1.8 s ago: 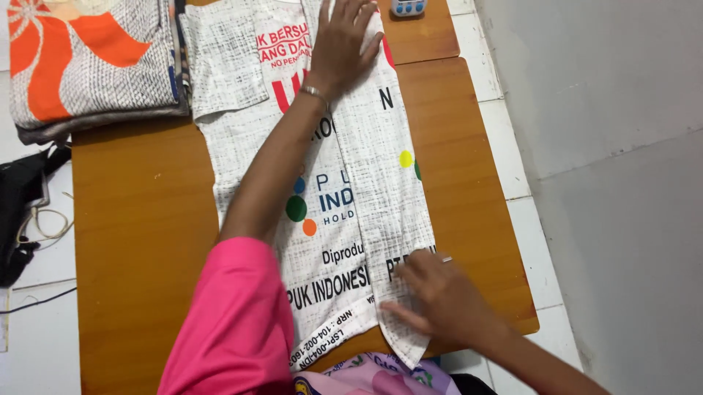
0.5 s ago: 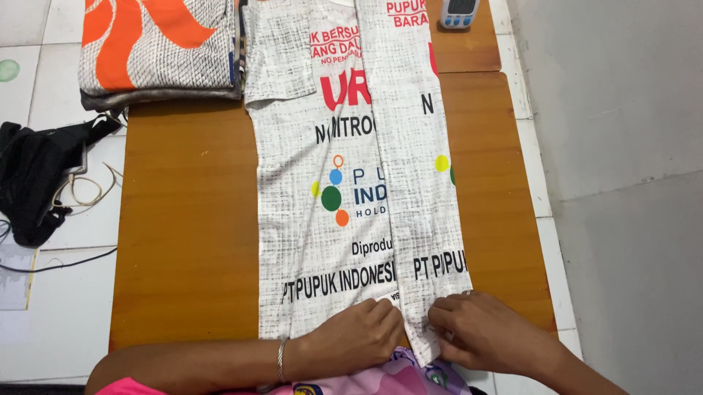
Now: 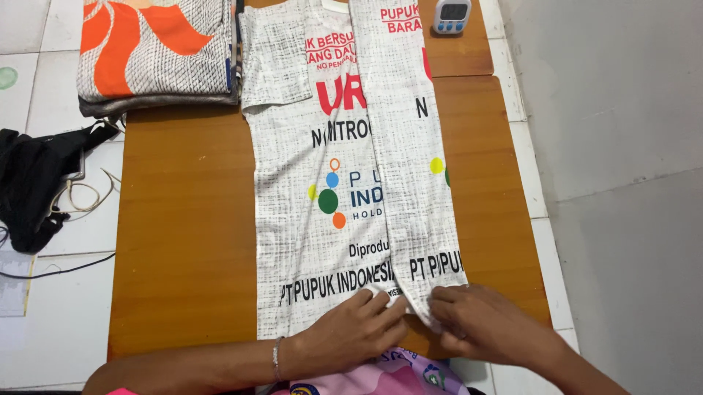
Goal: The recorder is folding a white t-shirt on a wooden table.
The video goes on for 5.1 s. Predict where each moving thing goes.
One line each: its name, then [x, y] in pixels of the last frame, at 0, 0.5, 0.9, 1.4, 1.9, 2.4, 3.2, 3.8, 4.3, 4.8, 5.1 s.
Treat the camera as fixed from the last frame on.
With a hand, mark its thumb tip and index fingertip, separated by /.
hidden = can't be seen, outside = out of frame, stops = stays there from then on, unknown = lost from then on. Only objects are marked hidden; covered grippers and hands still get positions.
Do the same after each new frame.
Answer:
white printed t-shirt: [354, 179] [353, 174] [353, 177] [350, 175] [350, 174] [354, 174] [357, 175] [356, 173] [357, 174] [359, 169] [361, 166]
left hand: [386, 333]/[387, 317] [401, 311]/[401, 291] [402, 314]/[414, 294] [409, 319]/[410, 304] [441, 325]/[454, 294] [444, 365]/[469, 355] [387, 284]/[388, 231] [390, 264]/[399, 257] [410, 172]/[407, 134] [389, 32]/[382, 6] [368, 15]/[366, 7]
right hand: [446, 335]/[446, 322] [459, 321]/[456, 297] [458, 316]/[446, 281] [488, 311]/[466, 286] [487, 306]/[475, 287] [487, 312]/[457, 260] [422, 354]/[416, 333] [416, 356]/[405, 333] [423, 356]/[434, 347] [421, 351]/[410, 338] [421, 348]/[409, 336]

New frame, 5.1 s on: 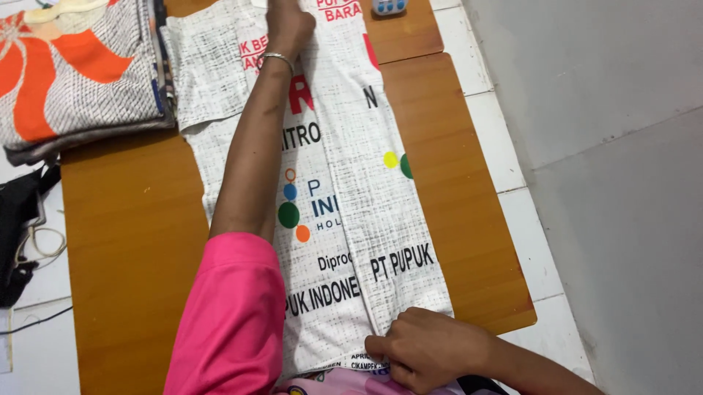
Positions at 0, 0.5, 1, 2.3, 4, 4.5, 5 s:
white printed t-shirt: [314, 184] [311, 189] [314, 192] [307, 209] [297, 209] [294, 207] [290, 202]
left hand: [304, 16]/[301, 8] [356, 46]/[350, 22] [404, 192]/[411, 149] [222, 251]/[190, 230] [219, 273]/[216, 251] [236, 327]/[236, 315] outside/[310, 366]
right hand: [397, 369]/[384, 356] [378, 341]/[364, 328] [366, 311]/[359, 260] [309, 98]/[320, 61] [163, 38]/[161, 32] [155, 18]/[161, 20] unknown

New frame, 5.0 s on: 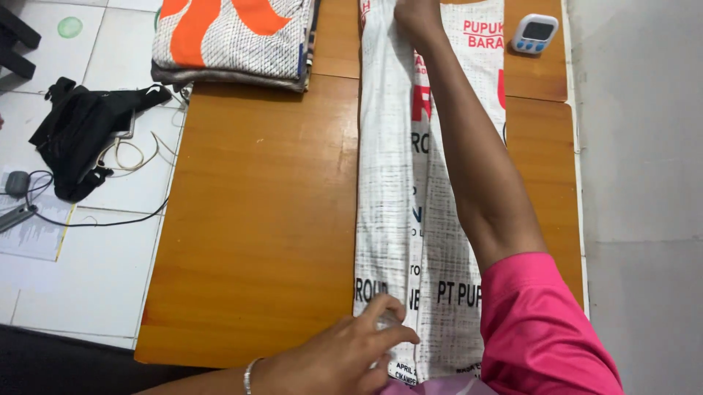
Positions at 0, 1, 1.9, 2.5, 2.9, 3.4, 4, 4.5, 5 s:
left hand: [382, 368]/[412, 343] [417, 266]/[412, 255] [388, 26]/[366, 7] [418, 114]/[411, 76] [409, 302]/[414, 246] [407, 297]/[408, 244] [405, 294]/[412, 241] [404, 298]/[411, 243] [410, 354]/[404, 320]

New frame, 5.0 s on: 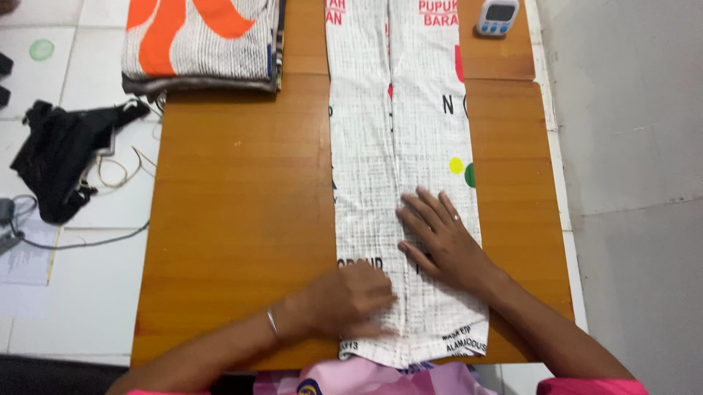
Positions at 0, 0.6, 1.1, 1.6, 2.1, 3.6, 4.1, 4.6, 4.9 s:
white printed t-shirt: [402, 172] [411, 166] [410, 167] [408, 175] [403, 170] [382, 171] [415, 162] [387, 170] [383, 170]
left hand: [393, 331]/[386, 299] [419, 369]/[414, 334] [377, 361]/[370, 347] [399, 393]/[408, 382] [366, 371]/[390, 356] [392, 16]/[393, 1] unknown
right hand: [403, 247]/[399, 208] [408, 296]/[401, 269] [411, 259]/[403, 251] [357, 147]/[369, 109] [362, 330]/[348, 307] [474, 372]/[458, 364] outside [474, 370]/[464, 364] [443, 357]/[437, 353]

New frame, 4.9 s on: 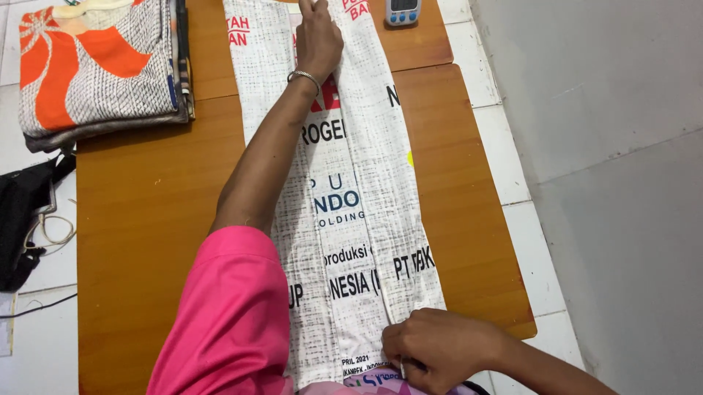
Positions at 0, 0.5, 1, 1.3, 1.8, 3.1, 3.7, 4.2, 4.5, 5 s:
white printed t-shirt: [335, 180] [332, 176] [333, 172] [334, 171] [334, 175] [339, 171] [344, 168] stops
left hand: [334, 21]/[324, 2] [327, 15]/outside [376, 59]/[368, 22] [387, 72]/[366, 22] [370, 69]/[361, 32] [395, 96]/[388, 72] [398, 188]/[401, 145] [375, 288]/[384, 279] [378, 289]/[382, 275] [394, 181]/[403, 153]
right hand: [417, 370]/[411, 367] [397, 366]/[385, 369] [431, 317]/[433, 295] [437, 319]/[440, 309] [425, 324]/[433, 316] [360, 342]/[381, 333] [401, 349]/[390, 338] [404, 316]/[426, 299] [404, 306]/[423, 309] [421, 311]/[432, 311]

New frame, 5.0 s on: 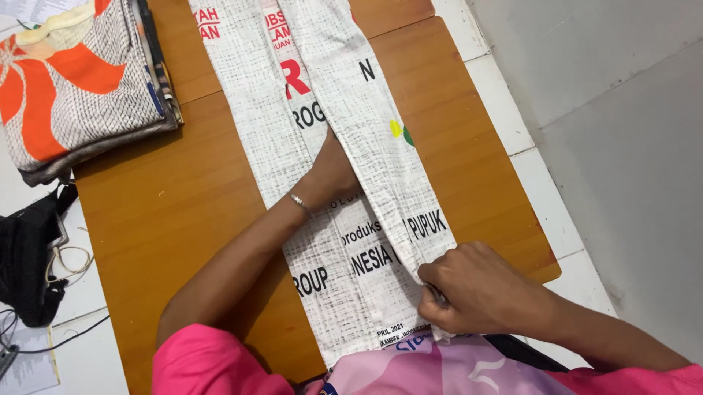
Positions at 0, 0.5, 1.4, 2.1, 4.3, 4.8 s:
white printed t-shirt: [335, 157] [338, 155] [336, 159] [334, 176] [337, 168] [336, 170]
left hand: [386, 165]/[391, 134] [422, 265]/[424, 240] [403, 332]/[413, 314] [291, 72]/[281, 66] [206, 1]/[211, 19] [235, 51]/[223, 46]
right hand: [432, 294]/[443, 292] [424, 292]/[435, 288] [461, 320]/[459, 295] [357, 317]/[383, 309] [338, 329]/[323, 276] [346, 310]/[331, 268]

